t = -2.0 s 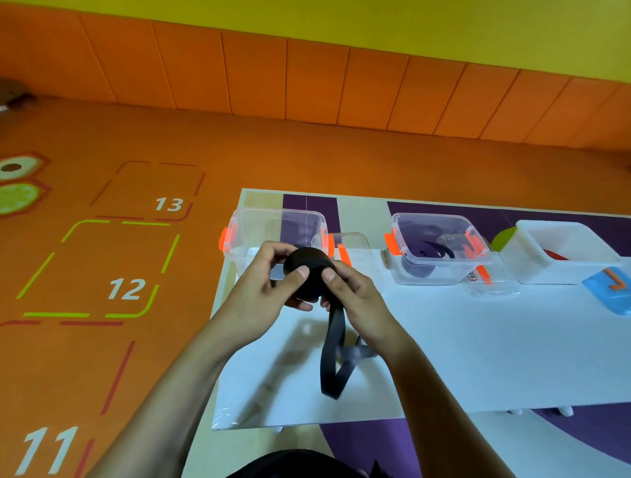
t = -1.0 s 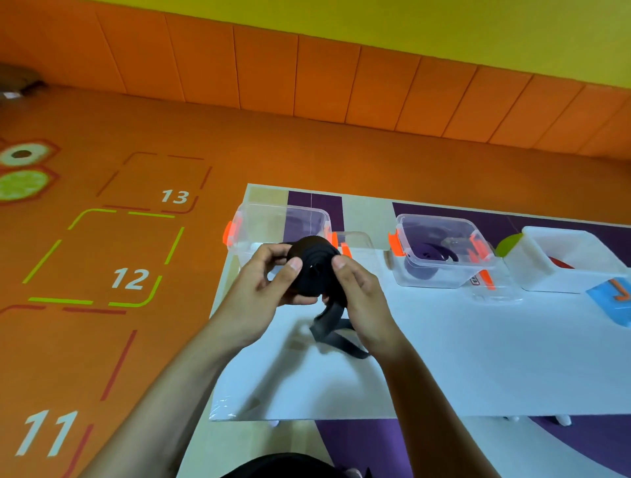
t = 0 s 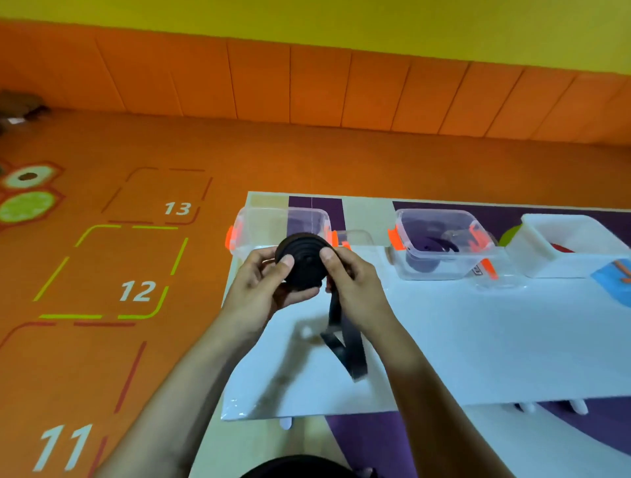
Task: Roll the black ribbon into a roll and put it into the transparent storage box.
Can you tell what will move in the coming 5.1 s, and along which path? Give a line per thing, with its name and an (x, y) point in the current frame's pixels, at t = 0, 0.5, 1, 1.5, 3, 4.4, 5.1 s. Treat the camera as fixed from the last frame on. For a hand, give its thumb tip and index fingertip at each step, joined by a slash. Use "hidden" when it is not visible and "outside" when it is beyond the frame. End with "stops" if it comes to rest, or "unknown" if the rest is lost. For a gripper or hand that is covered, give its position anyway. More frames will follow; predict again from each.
black ribbon roll: (304, 261) (292, 295) (316, 277) (308, 298) (299, 271) (307, 289) (293, 279)
left hand: (288, 260)/(290, 257) (291, 284)/(293, 281) (306, 280)/(305, 277) (297, 288)/(299, 280) (289, 279)/(286, 267) (286, 275)/(287, 292) (269, 264)/(273, 264)
right hand: (322, 251)/(314, 259) (303, 271)/(298, 277) (323, 272)/(317, 268) (310, 296)/(309, 286) (317, 278)/(313, 276) (324, 272)/(313, 270) (315, 273)/(312, 285)

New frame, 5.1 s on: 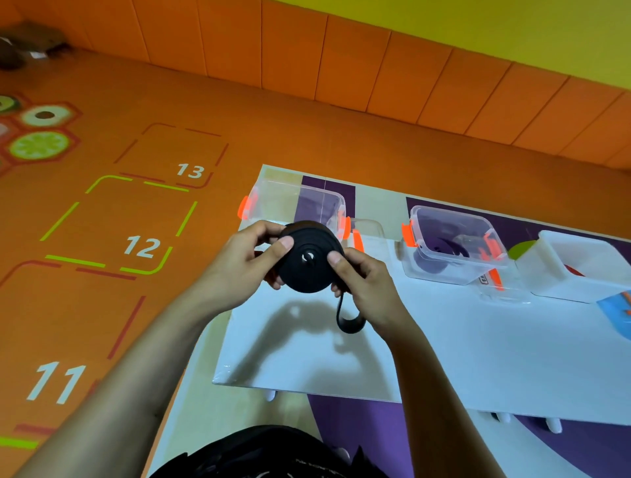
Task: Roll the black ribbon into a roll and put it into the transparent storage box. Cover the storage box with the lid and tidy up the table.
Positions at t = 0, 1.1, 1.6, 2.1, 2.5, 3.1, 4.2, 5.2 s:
black ribbon roll: (309, 257) (288, 249) (293, 204) (292, 229) stops
clear lid with orange handle: (363, 241) (363, 241) (363, 241) (363, 241) (363, 241) (363, 241) (351, 318) (326, 343)
left hand: (287, 238)/(290, 238) (276, 238)/(276, 242) (289, 198)/(270, 190) (291, 228)/(289, 231) (292, 227)/(288, 223) (295, 265)/(297, 239) (332, 383)/(337, 355) (310, 386)/(298, 362)
right hand: (331, 254)/(326, 266) (316, 241)/(310, 229) (305, 197)/(308, 192) (299, 231)/(304, 228) (302, 225)/(307, 220) (337, 266)/(340, 257) (354, 367)/(350, 356) (363, 334)/(375, 314)

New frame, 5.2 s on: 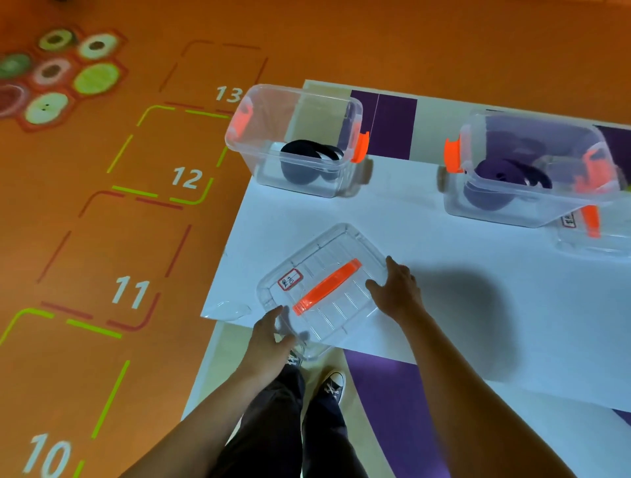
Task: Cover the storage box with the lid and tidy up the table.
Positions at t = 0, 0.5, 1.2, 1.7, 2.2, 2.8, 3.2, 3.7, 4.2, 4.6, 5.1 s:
clear lid with orange handle: (325, 288) (293, 262) (293, 132) (301, 131) (295, 130) (294, 126) (298, 137) (291, 124) stops
left hand: (293, 333)/(285, 306) (220, 281)/(225, 250) (220, 121)/(227, 103) (236, 120)/(239, 101) (235, 123)/(236, 110) (240, 118)/(235, 110) (245, 131)/(239, 122) (266, 160)/(268, 143) (372, 243)/(375, 234) (487, 325)/(476, 313) (563, 309)/(572, 283)
right hand: (368, 282)/(390, 259) (352, 286)/(366, 275) (349, 150)/(358, 147) (350, 142)/(359, 143) (344, 142)/(358, 139) (344, 136)/(360, 134) unknown

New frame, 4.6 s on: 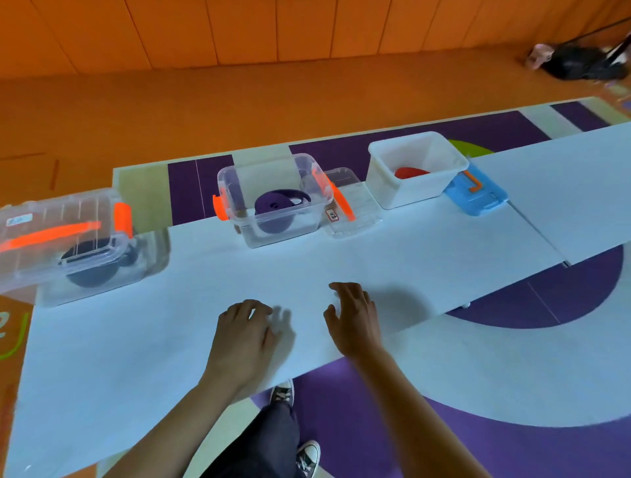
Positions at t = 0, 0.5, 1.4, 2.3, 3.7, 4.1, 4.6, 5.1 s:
clear lid with orange handle: (343, 203) (343, 203) (356, 230) (335, 290) (275, 196) stops
left hand: (267, 331)/(268, 324) (339, 283)/(341, 262) (376, 282)/(366, 259) (345, 333)/(315, 324) (232, 210)/(223, 196) (229, 208)/(221, 195) (235, 200)/(207, 211) (234, 196)/(221, 192)
right hand: (333, 310)/(332, 289) (391, 284)/(392, 266) (418, 282)/(418, 254) (372, 262)/(370, 244) (329, 183)/(326, 182) (323, 185)/(323, 170) (318, 183)/(331, 182) (320, 179)/(325, 176)

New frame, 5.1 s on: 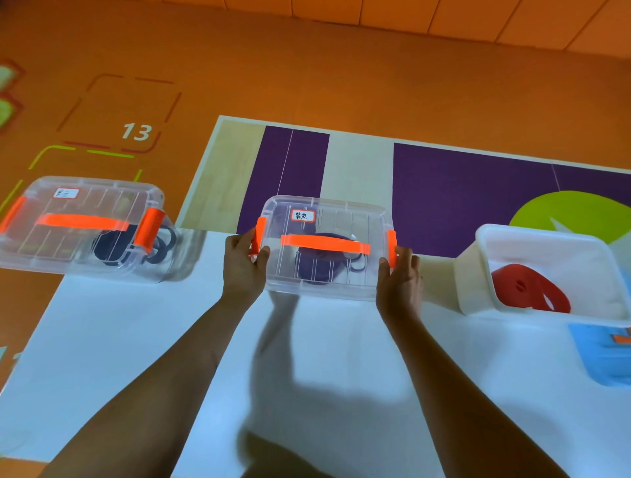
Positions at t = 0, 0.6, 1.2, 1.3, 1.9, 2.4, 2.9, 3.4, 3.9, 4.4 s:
blue lid with orange handle: (605, 350) (605, 350) (605, 350) (605, 350) (605, 350) (605, 350) (630, 330) outside (630, 419) (613, 418)
left hand: (268, 247)/(258, 233) (290, 290)/(292, 270) (401, 395)/(411, 383) (435, 421)/(447, 410) outside/(558, 463) (619, 414)/(627, 380) (614, 421)/(627, 400) outside outside (585, 408)/(558, 369)
right hand: (385, 261)/(394, 257) (379, 296)/(385, 267) (493, 417)/(504, 386) (535, 451)/(546, 418) outside outside outside outside outside outside

